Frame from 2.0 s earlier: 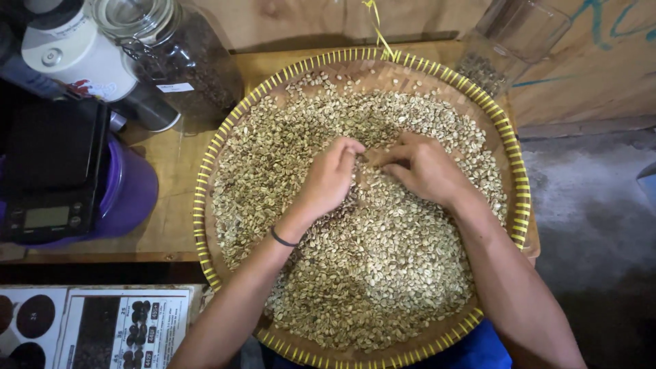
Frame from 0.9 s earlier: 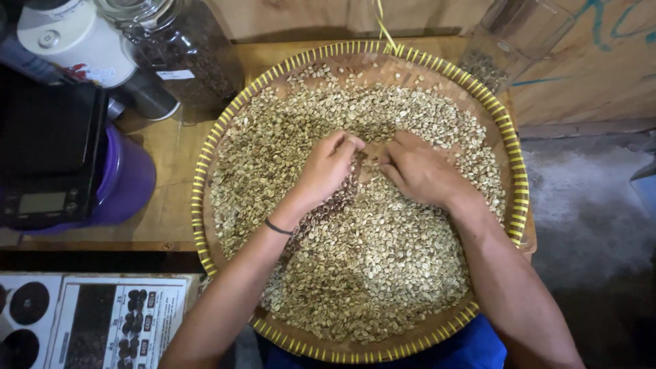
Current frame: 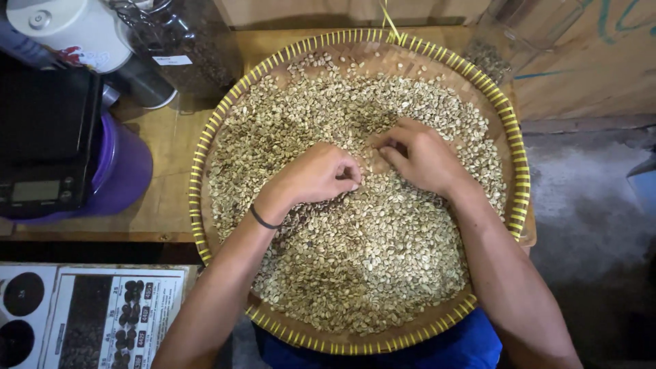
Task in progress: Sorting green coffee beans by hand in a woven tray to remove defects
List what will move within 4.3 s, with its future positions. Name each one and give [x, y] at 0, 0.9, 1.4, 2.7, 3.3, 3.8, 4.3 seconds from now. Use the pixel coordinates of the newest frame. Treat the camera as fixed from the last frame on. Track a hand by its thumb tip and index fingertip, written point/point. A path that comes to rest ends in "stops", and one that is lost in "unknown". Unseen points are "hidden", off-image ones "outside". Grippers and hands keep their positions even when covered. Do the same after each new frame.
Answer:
left hand: [353, 188]/[353, 189] [330, 165]/[338, 158] [345, 158]/[349, 147] [382, 143]/[384, 143] [372, 116]/[377, 124] [387, 128]/[386, 136] [395, 133]/[399, 122]
right hand: [383, 156]/[380, 152] [355, 190]/[352, 179] [353, 197]/[352, 186] [418, 120]/[418, 119] [457, 109]/[451, 111] [447, 138]/[446, 133] [445, 141]/[445, 143]

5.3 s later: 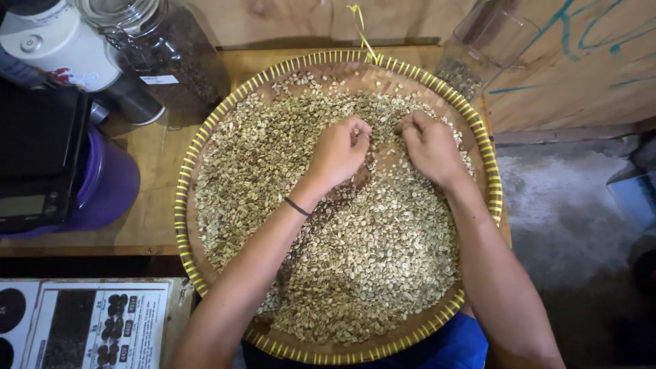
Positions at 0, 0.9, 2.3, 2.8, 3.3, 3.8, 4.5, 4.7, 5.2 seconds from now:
left hand: [369, 142]/[375, 137] [325, 126]/[335, 134] [375, 184]/[357, 136] [379, 185]/[377, 151] [320, 166]/[313, 140] [333, 161]/[336, 145] [349, 148]/[345, 145] [338, 146]/[336, 145] [341, 144]/[346, 143]
right hand: [405, 129]/[395, 130] [383, 137]/[382, 139] [496, 33]/[485, 37] [432, 89]/[431, 100] [308, 232]/[314, 181] [362, 204]/[343, 199] [367, 140]/[364, 133] [361, 140]/[361, 138] [367, 141]/[367, 137]

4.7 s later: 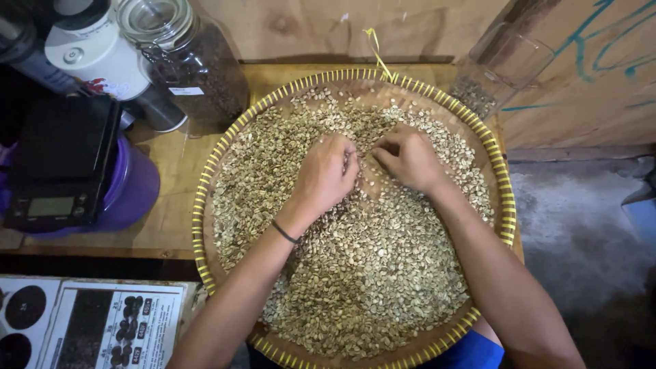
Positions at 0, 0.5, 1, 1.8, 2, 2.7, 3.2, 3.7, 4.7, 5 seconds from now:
handful of defective coffee beans: hidden hidden hidden hidden hidden hidden hidden hidden [338, 179] [328, 170]
left hand: [353, 161]/[351, 160] [355, 159]/[361, 158] [361, 162]/[360, 164] [362, 150]/[367, 155] [359, 154]/[362, 154] [365, 142]/[368, 152] [379, 144]/[383, 141] [374, 146]/[374, 149] [329, 155]/[333, 163] [321, 147]/[329, 154]
right hand: [376, 156]/[375, 154] [381, 157]/[381, 153] [400, 177]/[392, 168] [400, 149]/[402, 145] [379, 167]/[376, 161] [403, 133]/[396, 130] [401, 143]/[401, 138] [403, 140]/[407, 139] [349, 173]/[342, 167] [384, 144]/[408, 112]

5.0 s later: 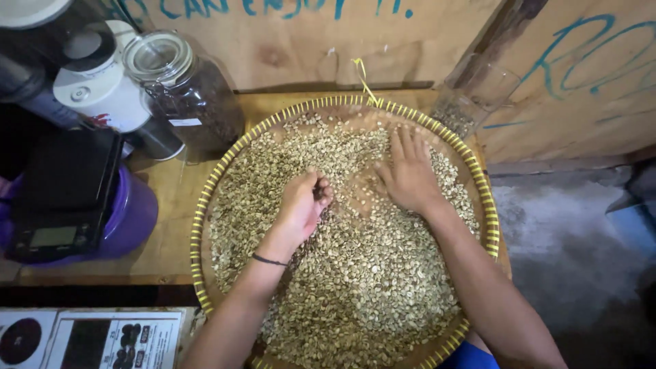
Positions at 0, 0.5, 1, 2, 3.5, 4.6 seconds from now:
left hand: [311, 171]/[319, 177] [326, 181]/[329, 178] [331, 190]/[328, 186] [323, 187]/[324, 182] [370, 187]/[371, 184] [354, 156]/[353, 172]
right hand: [371, 165]/[391, 135] [365, 221]/[338, 217] [374, 205]/[367, 200] [332, 252]/[309, 242] [409, 172]/[405, 163] [361, 195]/[379, 157]

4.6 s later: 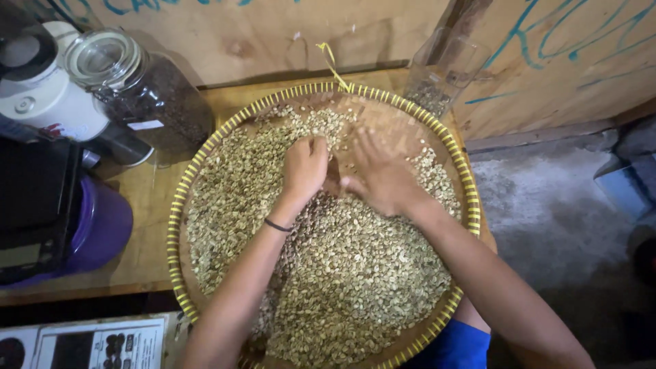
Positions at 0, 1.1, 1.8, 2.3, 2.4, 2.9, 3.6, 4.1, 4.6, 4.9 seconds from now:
left hand: [327, 143]/[329, 160] [324, 180]/[329, 174] [346, 166]/[350, 161] [353, 143]/[360, 141] [351, 145]/[356, 143] [333, 159]/[342, 167] [371, 206]/[373, 204] [375, 212]/[381, 211] [374, 192]/[372, 196] [347, 174]/[355, 184]
right hand: [335, 183]/[353, 143] [369, 154]/[376, 149] [385, 144]/[387, 142] [378, 147]/[380, 137] [378, 147]/[380, 138] [370, 180]/[370, 173] [392, 206]/[387, 205] [403, 190]/[401, 183] [398, 198]/[394, 194] [398, 209]/[394, 206]

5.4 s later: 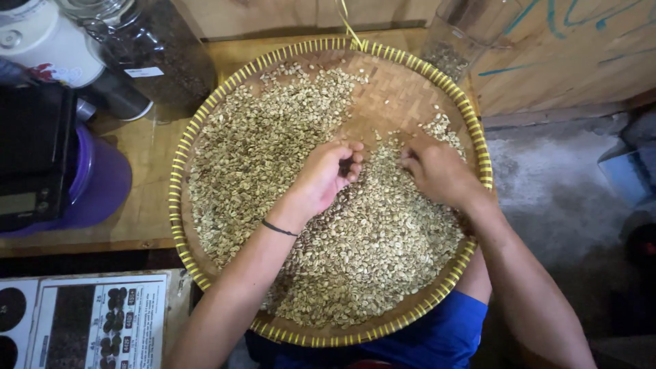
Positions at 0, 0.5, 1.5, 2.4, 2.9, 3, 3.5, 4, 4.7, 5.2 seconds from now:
handful of defective coffee beans: [345, 167] [352, 164] [398, 156] hidden hidden hidden hidden hidden hidden hidden
left hand: [350, 153]/[360, 146] [340, 125]/[368, 139] [379, 123]/[360, 96] [371, 174]/[356, 133] [371, 176]/[355, 137] [371, 176]/[355, 138] [360, 177]/[347, 144] [295, 174]/[265, 147] [285, 175]/[265, 146] [304, 167]/[287, 133]
right hand: [404, 162]/[406, 159] [374, 145]/[367, 138] [371, 124]/[386, 153] [491, 2]/outside [450, 40]/[451, 34] [442, 37]/[443, 24] [411, 68]/[423, 67] [336, 215]/[376, 169] [339, 164]/[326, 122] [400, 110]/[386, 106]

